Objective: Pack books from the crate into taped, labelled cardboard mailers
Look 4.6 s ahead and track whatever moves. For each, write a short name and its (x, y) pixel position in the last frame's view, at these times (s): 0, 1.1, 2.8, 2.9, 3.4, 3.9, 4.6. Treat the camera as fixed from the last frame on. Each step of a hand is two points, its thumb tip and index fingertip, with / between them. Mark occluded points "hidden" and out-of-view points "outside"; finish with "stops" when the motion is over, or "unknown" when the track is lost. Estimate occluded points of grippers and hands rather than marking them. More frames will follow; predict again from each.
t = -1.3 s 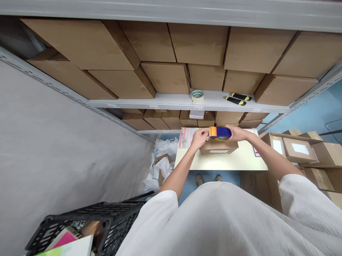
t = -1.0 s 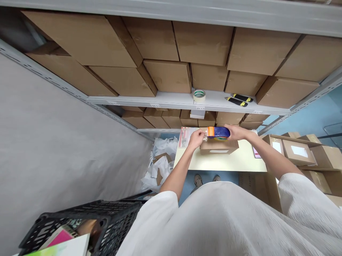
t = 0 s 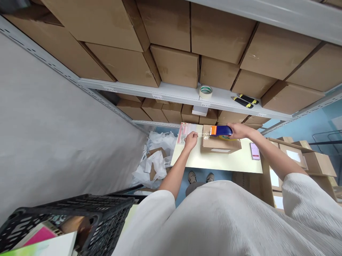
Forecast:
small brown cardboard box with white label: (221, 142) (221, 142) (222, 138) (222, 138) (223, 137) (220, 138) (214, 138)
blue and orange tape dispenser: (221, 131) (219, 131) (256, 138) (255, 137) (250, 138) (250, 139) (249, 142)
left hand: (196, 134)/(197, 137) (201, 136)/(203, 131) (209, 140)/(208, 127) (209, 140)/(208, 127) (228, 145)/(229, 129) (241, 153)/(241, 131) (228, 154)/(233, 136)
right hand: (228, 138)/(227, 131) (225, 138)/(225, 132) (259, 144)/(258, 137) (258, 143)/(256, 137) (255, 144)/(252, 139) (254, 144)/(252, 139) (253, 148)/(251, 143)

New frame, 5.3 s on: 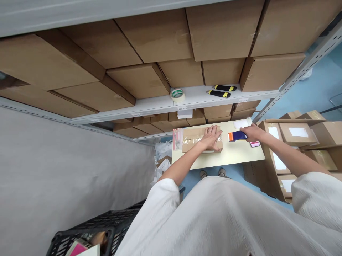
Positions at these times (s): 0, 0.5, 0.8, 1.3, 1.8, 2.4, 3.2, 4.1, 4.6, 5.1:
blue and orange tape dispenser: (237, 136) (227, 135) (226, 135) (231, 136) (234, 134) (235, 138) (233, 144) stops
left hand: (219, 152)/(222, 132) (219, 152)/(221, 130) (220, 151)/(220, 128) (220, 151)/(220, 128) (220, 152)/(220, 128) (218, 146)/(215, 128) (190, 136)/(182, 128) (192, 137)/(186, 131) (186, 133)/(183, 131) unknown
right hand: (245, 139)/(242, 134) (232, 138)/(229, 134) (233, 137)/(230, 133) (231, 140)/(235, 136) (237, 138)/(239, 135) (235, 140)/(237, 138) (221, 133)/(222, 126) (218, 136)/(220, 129) (220, 131)/(222, 126) (226, 133)/(223, 135)

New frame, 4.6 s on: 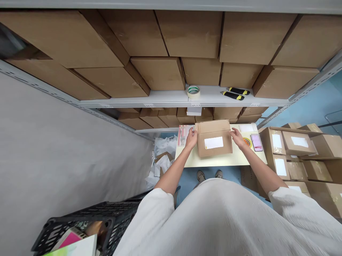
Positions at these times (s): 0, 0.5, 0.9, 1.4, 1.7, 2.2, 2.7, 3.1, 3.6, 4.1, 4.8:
right hand: (230, 131)/(231, 127) (235, 134)/(231, 136) (233, 129)/(230, 128) (229, 135)/(226, 131) (229, 136)/(227, 126) (222, 131)/(224, 126) (224, 146)/(223, 127) (226, 150)/(222, 129) stops

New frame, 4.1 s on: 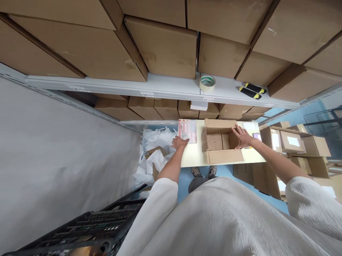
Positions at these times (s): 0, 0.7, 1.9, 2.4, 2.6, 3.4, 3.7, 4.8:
pink plastic-wrapped book: (188, 131) (188, 131) (183, 126) (232, 125) (233, 133) (231, 142) stops
left hand: (188, 140)/(179, 138) (187, 141)/(181, 137) (175, 137)/(168, 132) (212, 131)/(211, 124) (212, 133)/(213, 129) (208, 127)/(207, 121) (200, 128)/(200, 126) (209, 149)/(206, 141)
right hand: (234, 150)/(232, 127) (234, 150)/(231, 127) (234, 149)/(231, 127) (233, 149)/(231, 126) (233, 149)/(234, 126) (233, 139)/(234, 124) (248, 127)/(246, 122) (235, 134)/(237, 123)

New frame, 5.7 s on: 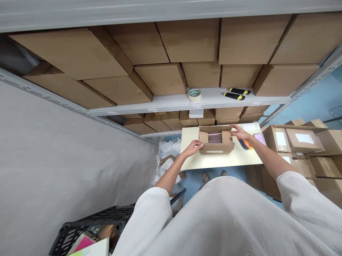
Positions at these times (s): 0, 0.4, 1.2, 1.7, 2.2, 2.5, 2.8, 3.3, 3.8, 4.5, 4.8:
blue and orange tape dispenser: (245, 144) (245, 144) (245, 144) (244, 140) (244, 140) (245, 136) (241, 127) (221, 131) (221, 132) (219, 134) (217, 133)
left hand: (203, 145)/(202, 144) (202, 144)/(198, 137) (211, 150)/(212, 141) (212, 148)/(210, 139) (212, 148)/(210, 139) (212, 148)/(210, 139) (212, 147)/(211, 138) (211, 147)/(211, 138) (207, 139)/(209, 136) (209, 135)/(210, 137) (204, 133)/(205, 136)
right hand: (230, 135)/(228, 127) (232, 127)/(229, 130) (227, 140)/(225, 135) (245, 142)/(247, 141) (243, 145)/(245, 144) (247, 141)/(248, 140) (244, 133)/(243, 131) (224, 136)/(224, 133) (226, 137)/(226, 131) (223, 138)/(225, 133) (221, 138)/(222, 133)

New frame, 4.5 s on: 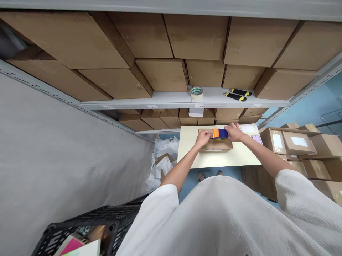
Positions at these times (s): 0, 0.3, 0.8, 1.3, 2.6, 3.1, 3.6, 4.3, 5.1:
blue and orange tape dispenser: (220, 134) (218, 133) (219, 132) (216, 133) (218, 133) (222, 135) (247, 135) (244, 138) (238, 135)
left hand: (209, 134)/(210, 137) (204, 133)/(205, 135) (189, 133)/(189, 136) (190, 136)/(191, 139) (207, 144)/(204, 130) (207, 143)/(204, 130) (206, 143)/(203, 130) (206, 145)/(204, 130) (217, 149)/(211, 132)
right hand: (223, 138)/(225, 133) (222, 138)/(223, 133) (227, 136)/(226, 131) (222, 135)/(223, 130) (225, 137)/(221, 132) (229, 138)/(226, 132) (253, 139)/(251, 135) (251, 141)/(247, 137) (243, 139)/(240, 135)

